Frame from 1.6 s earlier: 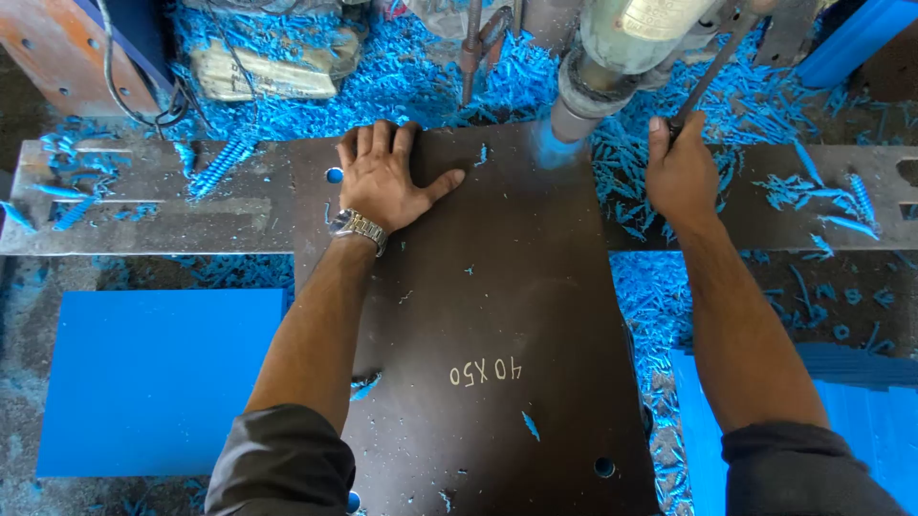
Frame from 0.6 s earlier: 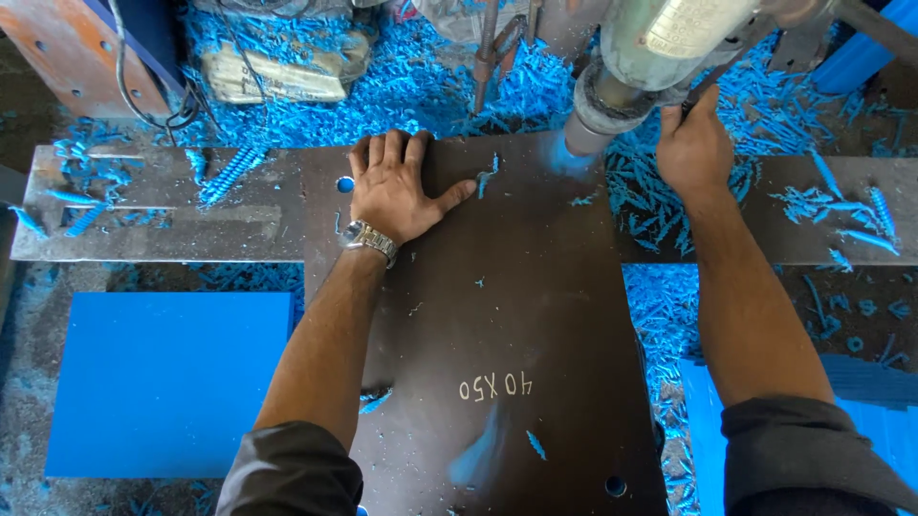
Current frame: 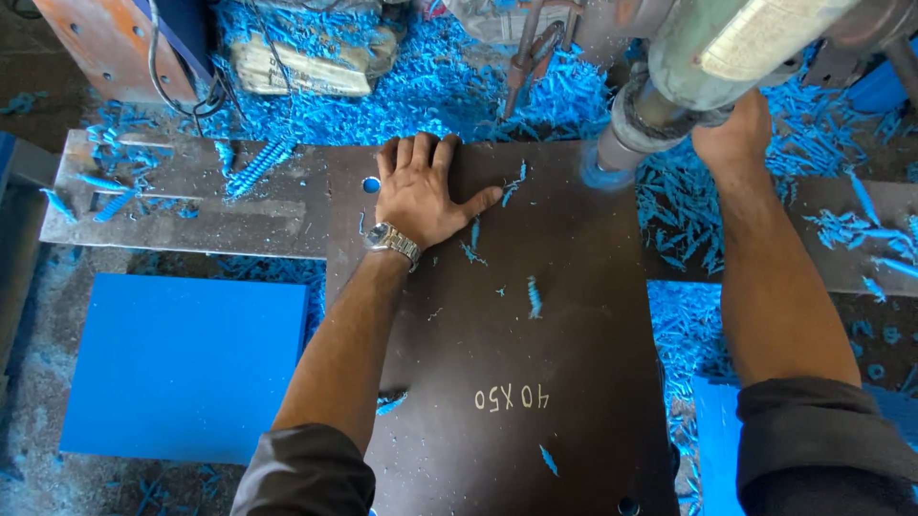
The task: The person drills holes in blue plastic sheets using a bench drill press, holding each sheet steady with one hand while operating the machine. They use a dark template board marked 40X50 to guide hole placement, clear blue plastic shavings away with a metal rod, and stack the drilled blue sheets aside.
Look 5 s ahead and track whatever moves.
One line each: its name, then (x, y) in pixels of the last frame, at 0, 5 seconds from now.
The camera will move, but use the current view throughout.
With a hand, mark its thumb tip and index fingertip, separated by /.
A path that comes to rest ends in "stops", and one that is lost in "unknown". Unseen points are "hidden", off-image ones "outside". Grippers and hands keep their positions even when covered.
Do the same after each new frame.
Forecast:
metal drill press feed handle: (775, 69) (901, 27)
left hand: (499, 194)/(448, 135) (490, 176)/(441, 114)
right hand: (696, 102)/(707, 65) outside

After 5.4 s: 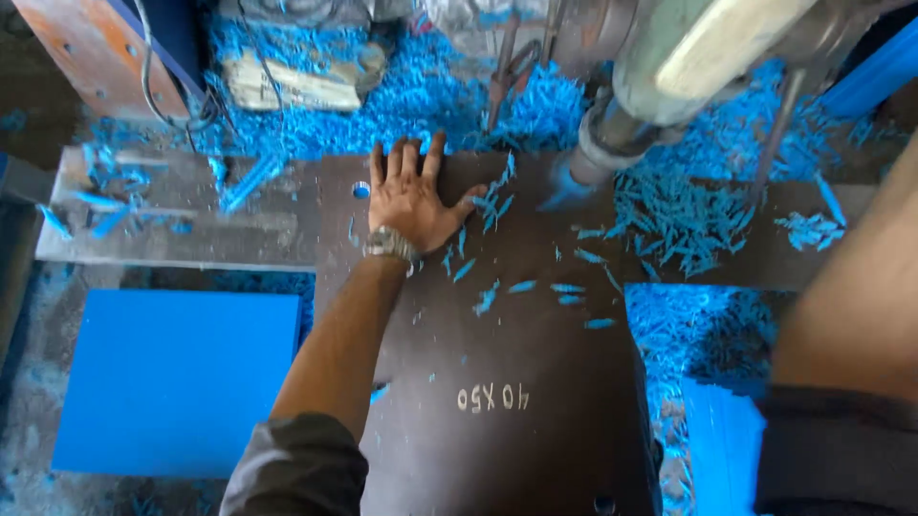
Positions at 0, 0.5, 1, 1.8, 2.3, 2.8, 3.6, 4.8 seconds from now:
dark template board marked 40X50 with blue sheets: (478, 337) (481, 344) (467, 344) (445, 370) hidden hidden (443, 308) (476, 333)
metal drill press feed handle: (869, 11) (849, 93) (801, 130) (828, 128) (838, 128) (827, 143) (841, 125) (840, 144)
left hand: (483, 191)/(435, 131) (484, 195)/(436, 133) (515, 218)/(468, 154) outside unknown
right hand: outside/(900, 50) (797, 28)/(735, 67) (819, 179)/(758, 227) (854, 173)/(784, 212) (862, 179)/(790, 217) (861, 179)/(787, 216) (867, 173)/(789, 214) outside

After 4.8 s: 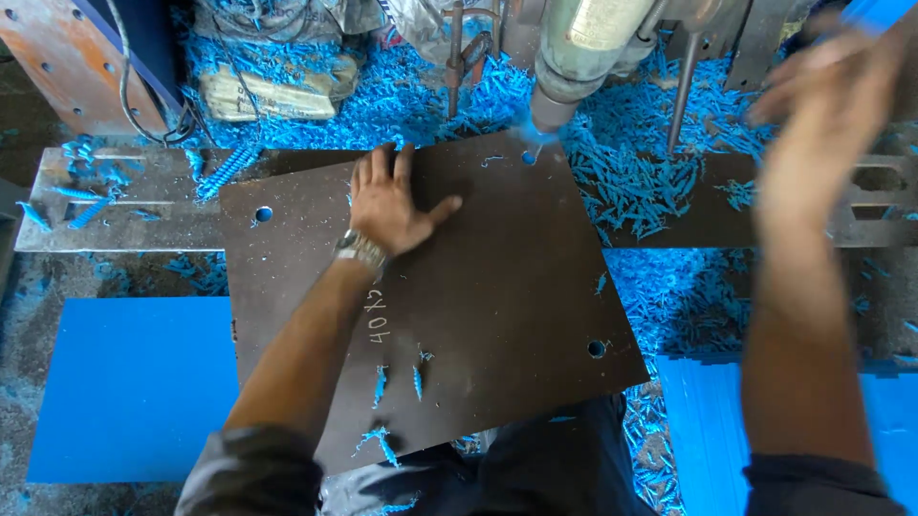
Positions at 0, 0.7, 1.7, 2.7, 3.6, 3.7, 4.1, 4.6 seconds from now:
metal drill press feed handle: (684, 86) (807, 51) (713, 109) (694, 102) (681, 98) (681, 99) (681, 96) (674, 92)
right hand: (824, 63)/(797, 70) (876, 136)/(832, 181) (706, 200)/(711, 187) (669, 186)/(661, 186) (641, 166)/(648, 166) (638, 166)/(648, 165) (638, 158)/(651, 153) (631, 146)/(649, 142)

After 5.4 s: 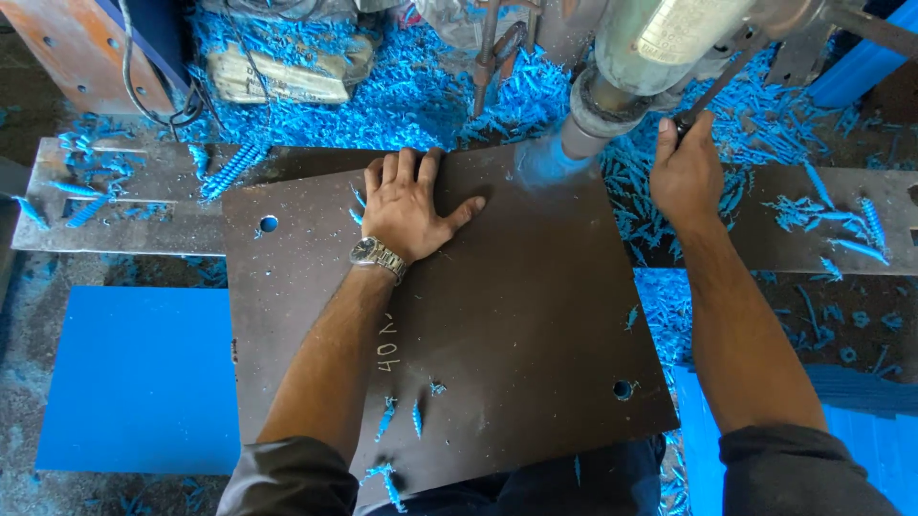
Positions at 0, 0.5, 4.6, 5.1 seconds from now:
right hand: (666, 123)/(708, 108) (665, 110)/(713, 81) unknown

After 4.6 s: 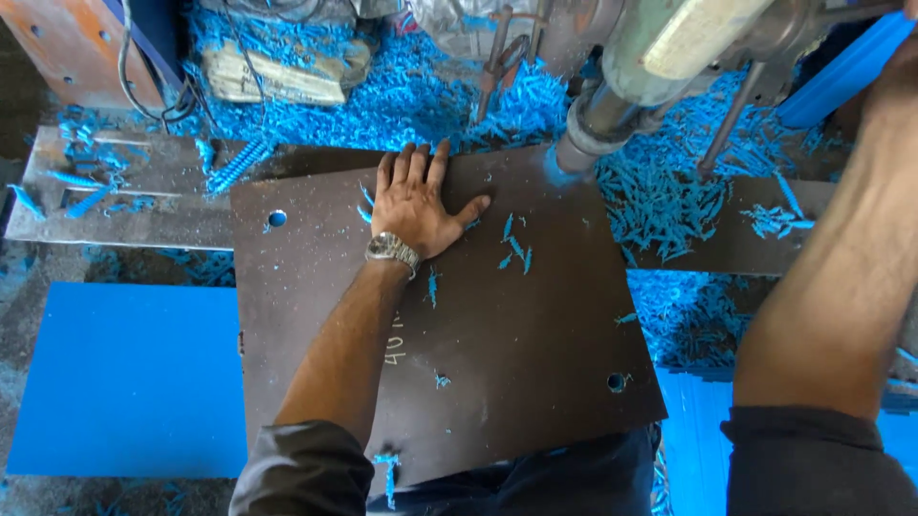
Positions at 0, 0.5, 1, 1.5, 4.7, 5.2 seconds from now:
metal drill press feed handle: hidden hidden (836, 47) (832, 75) (778, 117) (765, 123)

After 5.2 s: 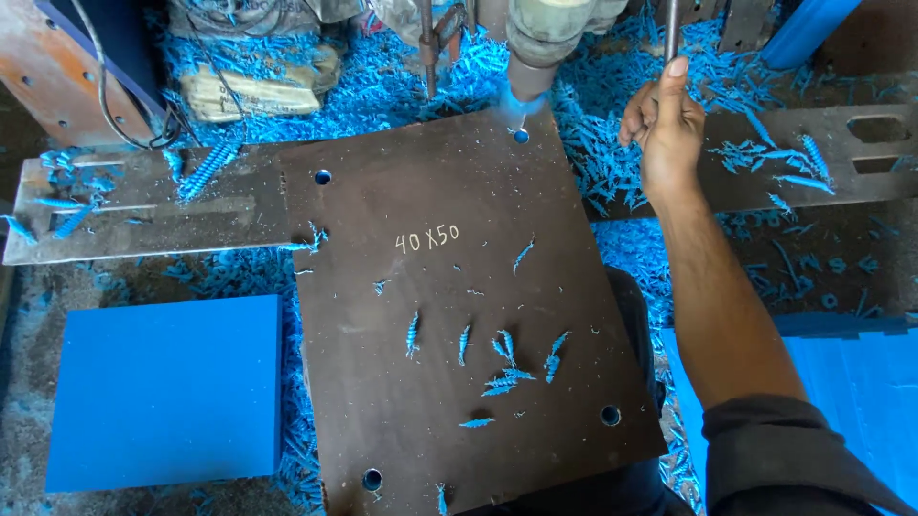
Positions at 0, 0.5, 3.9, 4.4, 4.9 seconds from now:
dark template board marked 40X50 with blue sheets: hidden (442, 298) (463, 305) stops
metal drill press feed handle: (671, 34) (673, 26) hidden (680, 76) (662, 72)

